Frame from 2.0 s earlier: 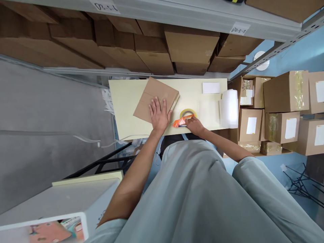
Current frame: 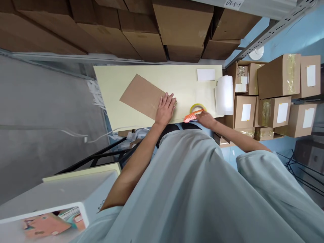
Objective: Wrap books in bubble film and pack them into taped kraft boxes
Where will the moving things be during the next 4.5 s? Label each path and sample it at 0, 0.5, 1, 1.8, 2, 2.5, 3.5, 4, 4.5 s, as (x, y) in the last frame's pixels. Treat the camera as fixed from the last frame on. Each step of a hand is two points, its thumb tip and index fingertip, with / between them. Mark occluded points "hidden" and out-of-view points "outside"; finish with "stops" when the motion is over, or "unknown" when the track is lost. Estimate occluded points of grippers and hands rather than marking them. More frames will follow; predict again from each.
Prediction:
small kraft cardboard box: (147, 99) (145, 104) (138, 108) (111, 127) (111, 127) (144, 101) (147, 103) (164, 105) (155, 92)
orange and blue tape dispenser: (195, 113) (190, 95) (175, 63) outside outside hidden hidden outside outside
left hand: (175, 105)/(177, 99) (173, 114)/(173, 111) (170, 113)/(173, 111) outside outside (153, 116)/(142, 110) (160, 119)/(148, 114) (150, 92)/(133, 88) (136, 87)/(131, 88)
right hand: (197, 121)/(196, 116) (192, 104)/(191, 98) unknown

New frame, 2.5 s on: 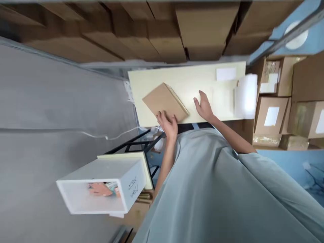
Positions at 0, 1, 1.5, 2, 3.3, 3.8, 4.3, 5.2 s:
small kraft cardboard box: (165, 104) (168, 105) (182, 108) (175, 96) (174, 91) stops
left hand: (172, 117)/(163, 111) (177, 120)/(167, 114) (170, 95)/(157, 92) (159, 91)/(155, 91) (167, 106)/(162, 95) (211, 85)/(209, 74) (218, 84)/(216, 80) (223, 66)/(221, 70)
right hand: (193, 98)/(195, 90) (181, 104)/(179, 106) (201, 95)/(195, 101) (196, 97)/(195, 92) (196, 108)/(194, 98) (224, 78)/(231, 75) (227, 80)/(230, 77) (227, 73)/(222, 75)

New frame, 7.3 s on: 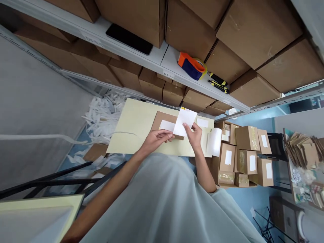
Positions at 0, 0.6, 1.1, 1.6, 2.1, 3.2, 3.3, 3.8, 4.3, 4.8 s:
white adhesive label: (185, 122) (174, 121) (168, 129) (168, 124) (172, 125) (173, 132) (175, 133) (185, 130) (176, 138) (170, 128)
left hand: (174, 134)/(173, 135) (168, 132)/(167, 133) (169, 132)/(167, 134) (145, 122)/(145, 123) unknown
right hand: (184, 123)/(184, 128) (173, 122)/(176, 124) (169, 130)/(169, 132) (178, 124)/(177, 126) (176, 127)/(177, 131) (182, 132)/(180, 132) (184, 130)/(182, 130) (191, 130)/(190, 133) (183, 137)/(182, 140) (181, 129)/(181, 130)

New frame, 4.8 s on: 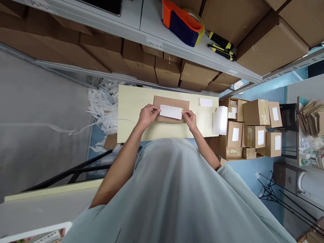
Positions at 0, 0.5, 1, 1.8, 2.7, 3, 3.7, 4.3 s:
left hand: (160, 110)/(160, 111) (161, 111)/(160, 112) (161, 112)/(160, 113) (161, 112)/(160, 113) (161, 112)/(162, 112) (161, 112)/(162, 112) (170, 116)/(162, 112) (166, 110)/(161, 111)
right hand: (182, 111)/(182, 113) (182, 110)/(182, 112) (182, 111)/(182, 113) (181, 111)/(181, 113) (182, 112)/(181, 113) (182, 112)/(181, 113) (177, 115)/(182, 109) (175, 110)/(182, 106)

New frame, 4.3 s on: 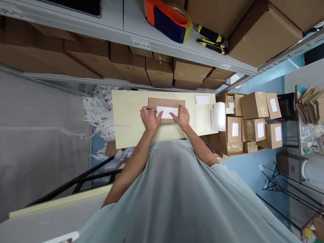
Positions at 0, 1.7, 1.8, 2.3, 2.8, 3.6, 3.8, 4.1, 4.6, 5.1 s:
small kraft cardboard box: (167, 111) (164, 114) (164, 118) (188, 120) (247, 110) (241, 107) stops
left hand: (162, 111)/(157, 113) (153, 123)/(147, 115) (150, 119)/(146, 113) (179, 114)/(173, 105) (244, 99)/(244, 93) (239, 112)/(236, 109) (228, 121)/(224, 118) (208, 143)/(206, 143) outside outside
right hand: (171, 110)/(178, 106) (180, 123)/(183, 119) (183, 124)/(186, 118) (202, 133)/(206, 127) (254, 128)/(258, 123) (249, 125)/(246, 121) (248, 125)/(244, 121) (235, 140)/(229, 134) outside outside

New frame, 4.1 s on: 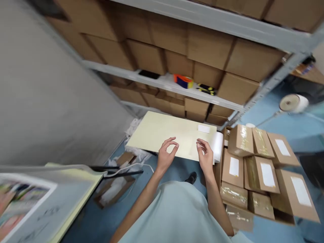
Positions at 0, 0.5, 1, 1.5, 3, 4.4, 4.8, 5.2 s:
small peach picture book: hidden outside outside hidden outside (144, 103) (134, 99) (138, 94)
left hand: (177, 145)/(177, 146) outside outside outside outside (131, 102)/(142, 109) (126, 100)/(135, 104) (128, 97)/(135, 102)
right hand: (198, 144)/(197, 141) outside outside unknown

